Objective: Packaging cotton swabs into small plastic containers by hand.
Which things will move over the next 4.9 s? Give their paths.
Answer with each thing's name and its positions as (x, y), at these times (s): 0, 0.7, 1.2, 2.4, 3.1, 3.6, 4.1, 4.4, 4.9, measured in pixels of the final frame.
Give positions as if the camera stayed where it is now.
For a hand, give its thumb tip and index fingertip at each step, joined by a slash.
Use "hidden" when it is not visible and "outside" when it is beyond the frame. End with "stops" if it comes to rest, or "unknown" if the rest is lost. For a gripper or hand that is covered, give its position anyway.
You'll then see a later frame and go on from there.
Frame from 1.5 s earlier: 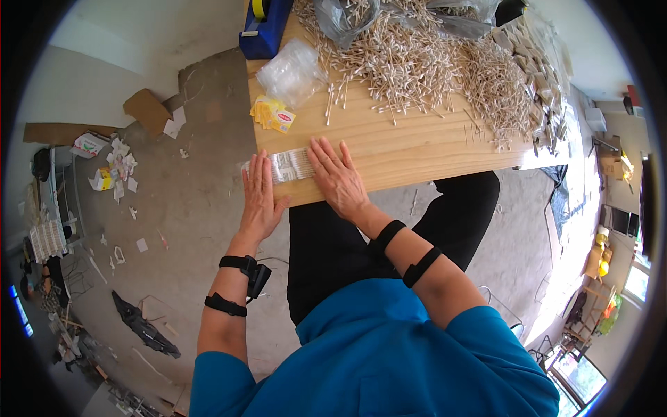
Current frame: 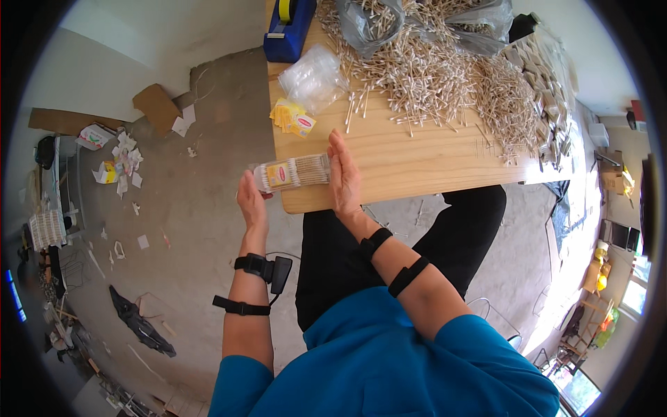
bunch of cotton swabs: (310, 170) (305, 171) (279, 176) hidden hidden hidden hidden hidden hidden
left hand: (248, 174)/(246, 169) (255, 171)/(264, 182) (258, 173)/(264, 178) (376, 176)/(378, 154) (378, 178)/(380, 163) stops
right hand: (334, 157)/(333, 135) (323, 157)/(317, 143) (298, 165)/(291, 149) (392, 146)/(398, 142) (409, 141)/(407, 132) (409, 148)/(411, 142) (395, 159)/(396, 154) (415, 154)/(419, 151) (423, 143)/(424, 135)

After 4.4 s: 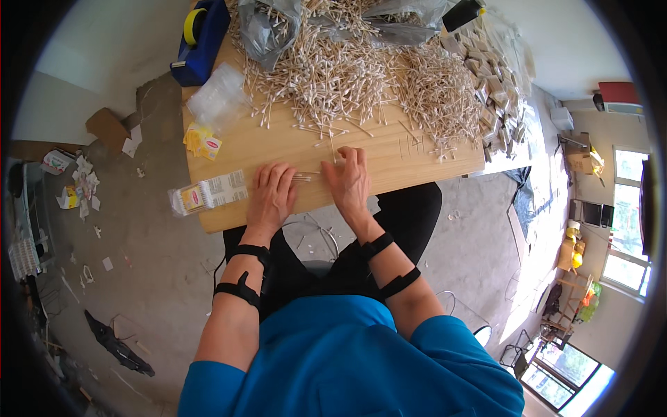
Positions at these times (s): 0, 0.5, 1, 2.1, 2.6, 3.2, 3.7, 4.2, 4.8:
right hand: (331, 161)/(336, 157) (342, 147)/(341, 139) (324, 159)/(326, 155) (312, 163)/(314, 158) (324, 155)/(332, 148) (306, 148)/(312, 146) (311, 197)/(314, 190) (309, 194)/(312, 188) (307, 190)/(306, 181)

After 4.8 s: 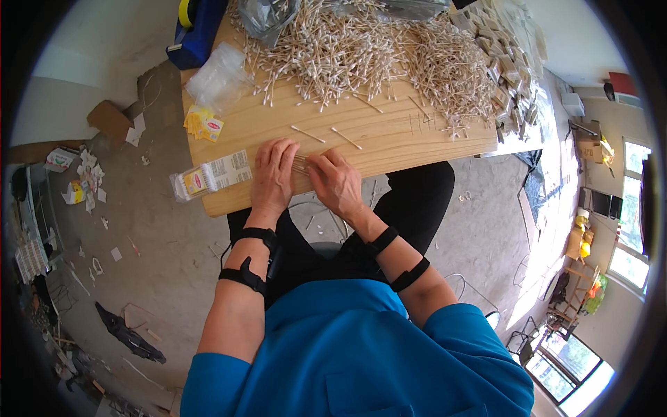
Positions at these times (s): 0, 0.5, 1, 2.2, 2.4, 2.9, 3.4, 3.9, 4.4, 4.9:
right hand: (312, 169)/(312, 160) (317, 153)/(320, 150) (320, 108)/(332, 109) (313, 143)/(314, 140) (304, 129)/(305, 127) (320, 141)/(321, 140) (310, 125)/(310, 122) (315, 120)/(316, 118) (318, 134)/(324, 132) (327, 146)/(331, 145)

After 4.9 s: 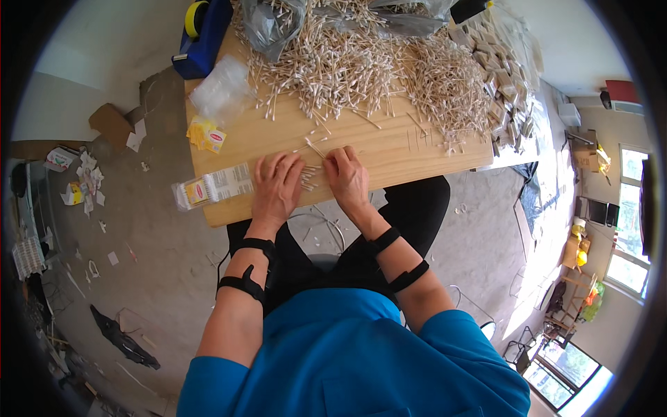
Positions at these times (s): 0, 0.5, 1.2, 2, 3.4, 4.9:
bunch of cotton swabs: (304, 177) (305, 177) (303, 178) (302, 166) (293, 162) (295, 169)
left hand: (298, 179)/(302, 162) (298, 181)/(305, 163) (295, 179)/(300, 158) (299, 186)/(291, 145) (283, 189)/(271, 144) (282, 158)/(275, 136)
right hand: (326, 160)/(330, 160) (317, 160)/(320, 158) (321, 158)/(322, 156) (324, 167)/(321, 148) (307, 191)/(310, 159) (313, 156)/(308, 141)

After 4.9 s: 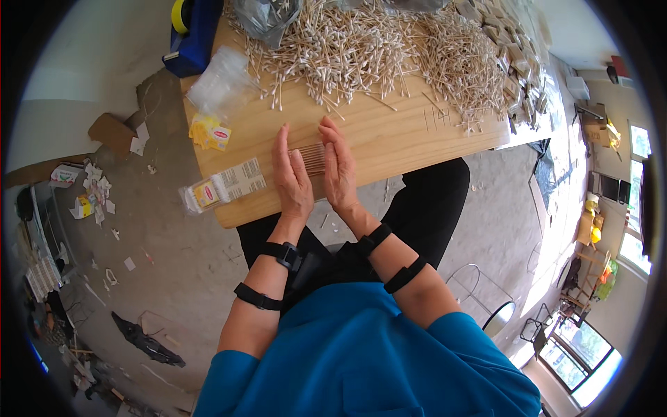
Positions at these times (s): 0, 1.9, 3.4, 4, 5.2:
bunch of cotton swabs: (310, 160) (275, 163) (274, 161) (273, 167) (269, 168)
left hand: (295, 149)/(285, 126) (273, 175)/(254, 148) (272, 169)/(256, 148) (269, 177)/(244, 151) (264, 169)/(246, 144)
right hand: (328, 145)/(321, 129) (296, 176)/(295, 165) (293, 161)/(295, 151) (303, 161)/(288, 139) (285, 160)/(277, 139)

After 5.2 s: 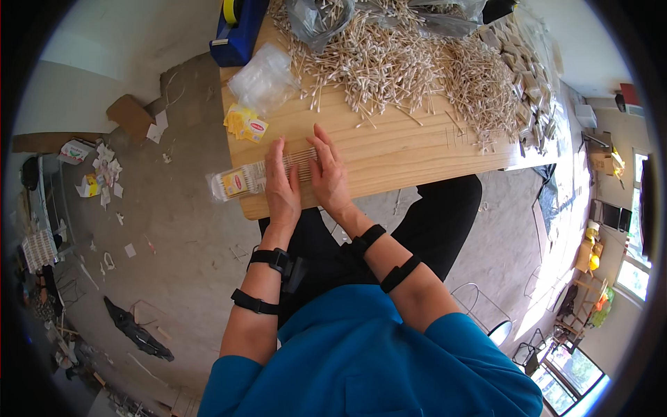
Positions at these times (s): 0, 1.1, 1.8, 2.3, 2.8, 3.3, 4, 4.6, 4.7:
bunch of cotton swabs: (298, 166) (294, 167) hidden hidden (278, 170) (275, 173) (272, 176) (276, 172) (277, 171)
left hand: (292, 166)/(279, 139) (279, 158)/(270, 136) (309, 202)/(287, 155) unknown
right hand: (314, 160)/(309, 139) (315, 159)/(313, 135) (297, 176)/(292, 146) (303, 179)/(296, 148) (298, 182)/(292, 152) (292, 193)/(286, 157) (289, 196)/(282, 161) (298, 183)/(290, 153) (298, 182)/(290, 152)

